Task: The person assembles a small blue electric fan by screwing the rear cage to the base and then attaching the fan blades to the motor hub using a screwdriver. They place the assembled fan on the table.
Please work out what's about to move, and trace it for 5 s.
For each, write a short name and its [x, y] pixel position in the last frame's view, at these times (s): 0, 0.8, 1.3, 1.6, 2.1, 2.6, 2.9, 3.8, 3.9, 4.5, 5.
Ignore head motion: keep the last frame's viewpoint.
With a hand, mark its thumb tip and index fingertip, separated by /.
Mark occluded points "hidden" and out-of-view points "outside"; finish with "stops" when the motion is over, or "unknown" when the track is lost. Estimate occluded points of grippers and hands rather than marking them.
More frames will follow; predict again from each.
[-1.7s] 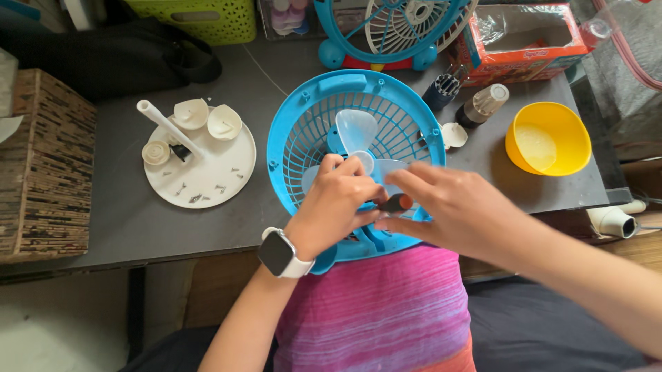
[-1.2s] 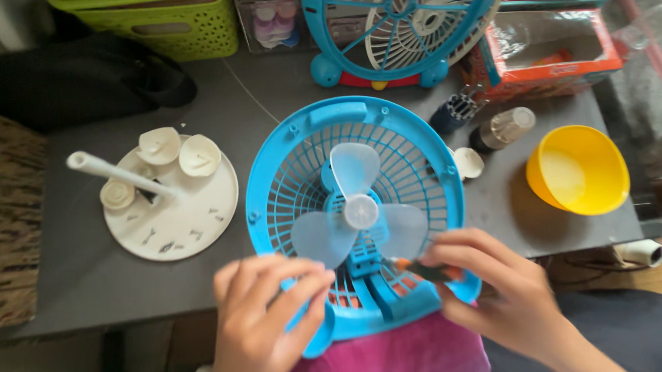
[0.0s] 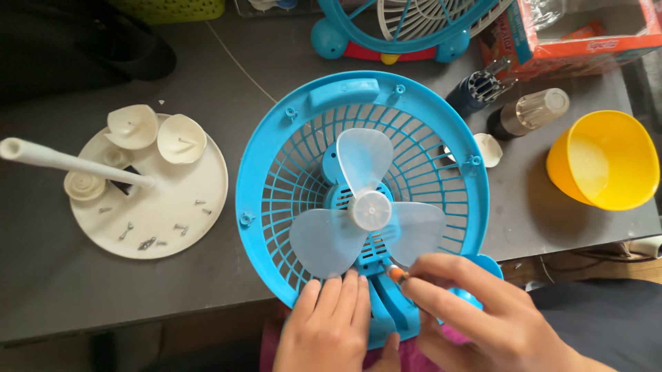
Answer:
black and orange screwdriver: [408, 283] [410, 284] [403, 298] [392, 280] [405, 271] [407, 312] [402, 287] [403, 299] [401, 295] [395, 286] [401, 293]
left hand: [380, 328]/[360, 279] [382, 300]/[415, 235] [398, 296]/[434, 230] [404, 306]/[429, 250] [410, 295]/[416, 267] [415, 303]/[416, 280] [407, 298]/[420, 267] [398, 295]/[418, 277] [399, 289]/[410, 276] [398, 283]/[410, 264] [399, 288]/[420, 259]
right hand: [422, 320]/[408, 286] [431, 316]/[400, 277] [419, 332]/[401, 289] [434, 333]/[417, 293] [427, 303]/[423, 254] [414, 343]/[412, 307] [424, 327]/[421, 287] [449, 347]/[423, 324] [431, 344]/[416, 320] [447, 339]/[411, 326] [421, 330]/[406, 305]

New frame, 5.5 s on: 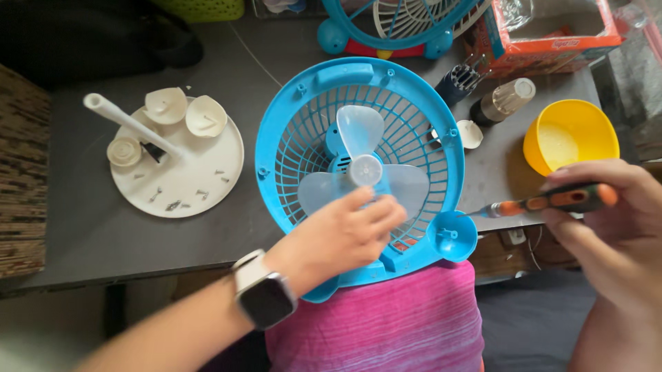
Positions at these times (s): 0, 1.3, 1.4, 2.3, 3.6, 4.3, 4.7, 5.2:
blue fan cage with translucent blades: [360, 170] [360, 166] [363, 165] [364, 164] [365, 170] [363, 184] stops
black and orange screwdriver: [543, 203] [476, 213] [440, 217] [388, 234] [368, 226] [359, 236] [377, 230] [366, 245]
left hand: [363, 237]/[369, 228] [371, 273]/[355, 272] [384, 281]/[361, 250] [380, 281]/[353, 258] [371, 233]/[384, 216] [364, 249]/[377, 231] [371, 248]/[378, 227] [368, 260]/[384, 234]
right hand: [544, 208]/[562, 180] [482, 222]/[503, 193] [441, 226]/[461, 197] [394, 250]/[376, 223] [379, 234]/[421, 238] [404, 256]/[383, 251] [382, 249]/[408, 226] [409, 279]/[375, 269]

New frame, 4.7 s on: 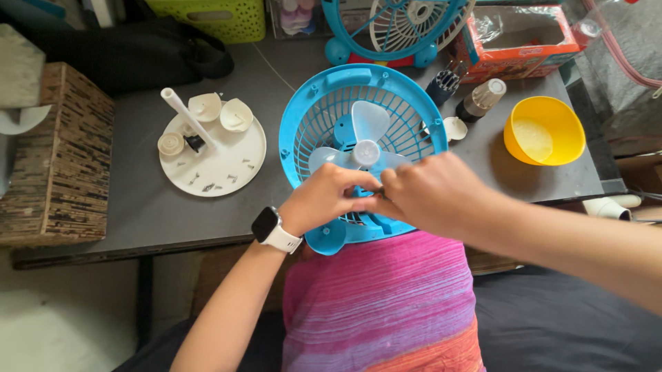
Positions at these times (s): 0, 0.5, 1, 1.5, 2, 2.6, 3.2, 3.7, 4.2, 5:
right hand: [381, 207]/[400, 189] [402, 223]/[375, 215] [390, 216]/[380, 200] [379, 207]/[389, 184] [396, 221]/[372, 210] [407, 213]/[383, 202] [396, 216]/[382, 205] [391, 205]/[388, 194] [389, 222]/[375, 205] [391, 223]/[378, 207]

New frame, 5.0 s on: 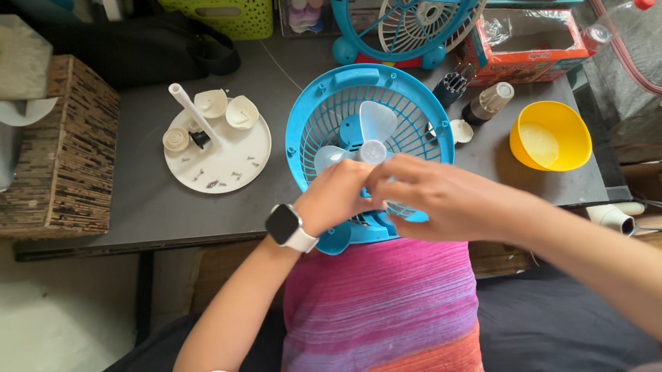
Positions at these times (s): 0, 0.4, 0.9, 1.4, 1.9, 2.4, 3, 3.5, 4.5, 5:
blue fan cage with translucent blades: [369, 153] [369, 150] [372, 155] [373, 157] [372, 143] [373, 144] [371, 146] [371, 148] [369, 143] [384, 127]
black and orange screwdriver: [379, 194] [433, 178] [517, 199] [524, 156] [454, 135] [427, 130] [415, 124] [415, 123] [416, 120] [406, 128]
left hand: [381, 206]/[381, 190] [354, 171]/[342, 158] [360, 180]/[352, 149] [348, 171]/[359, 142] [367, 165]/[373, 130] [364, 163]/[372, 131] [361, 165]/[373, 130] [360, 168]/[371, 133] [363, 161]/[372, 129] [399, 149]/[406, 101]
right hand: [397, 225]/[383, 209] [450, 190]/[455, 168] [540, 216]/[536, 199] [586, 152]/[557, 148] [458, 137]/[456, 128] [417, 144]/[417, 125] [413, 139]/[412, 124] [410, 136]/[413, 123] [421, 136]/[405, 116] [401, 134]/[424, 131]

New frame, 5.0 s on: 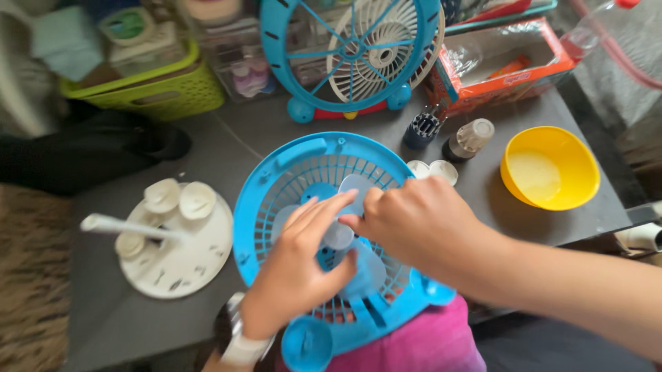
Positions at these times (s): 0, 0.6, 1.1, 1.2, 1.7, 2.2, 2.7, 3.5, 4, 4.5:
blue fan cage with translucent blades: [331, 234] [331, 256] [328, 253] [324, 253] [326, 255] [331, 252] [329, 240] stops
left hand: [353, 257]/[352, 198] [382, 258]/[384, 239] [376, 252]/[374, 227] [379, 251]/[375, 228] [375, 247]/[379, 216] [383, 250]/[378, 220] [360, 240]/[358, 214] [354, 237]/[364, 197] [355, 245]/[366, 194] [362, 243]/[361, 194]
right hand: [356, 229]/[384, 219] [393, 248]/[389, 233] [379, 245]/[416, 222] [376, 233]/[408, 220] [407, 244]/[381, 251] [378, 245]/[368, 229] [406, 257]/[357, 262] [385, 257]/[357, 249] [371, 249]/[360, 236] [360, 251]/[354, 225]

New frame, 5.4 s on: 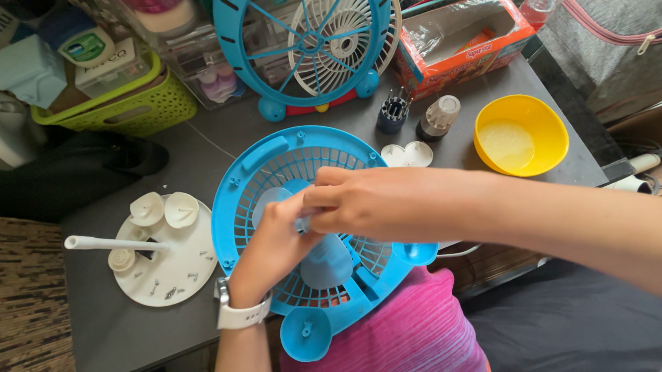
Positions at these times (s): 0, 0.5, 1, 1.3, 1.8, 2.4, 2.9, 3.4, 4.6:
black and orange screwdriver: hidden hidden [335, 217] [342, 217] [344, 195] [358, 196] [360, 197] [397, 175] [358, 202]
left hand: [336, 227]/[333, 189] [334, 231]/[334, 195] [340, 227]/[336, 190] [339, 224]/[333, 202] [350, 229]/[341, 183] [346, 226]/[348, 191] [347, 227]/[351, 196] [344, 238]/[347, 198] [326, 198]/[333, 173]
right hand: [362, 227]/[324, 224] [358, 243]/[342, 226] [339, 233]/[339, 205] [351, 236]/[329, 222] [341, 201]/[336, 191] [361, 200]/[358, 185] [362, 204]/[357, 187] [406, 163]/[398, 150] [359, 216]/[357, 194]

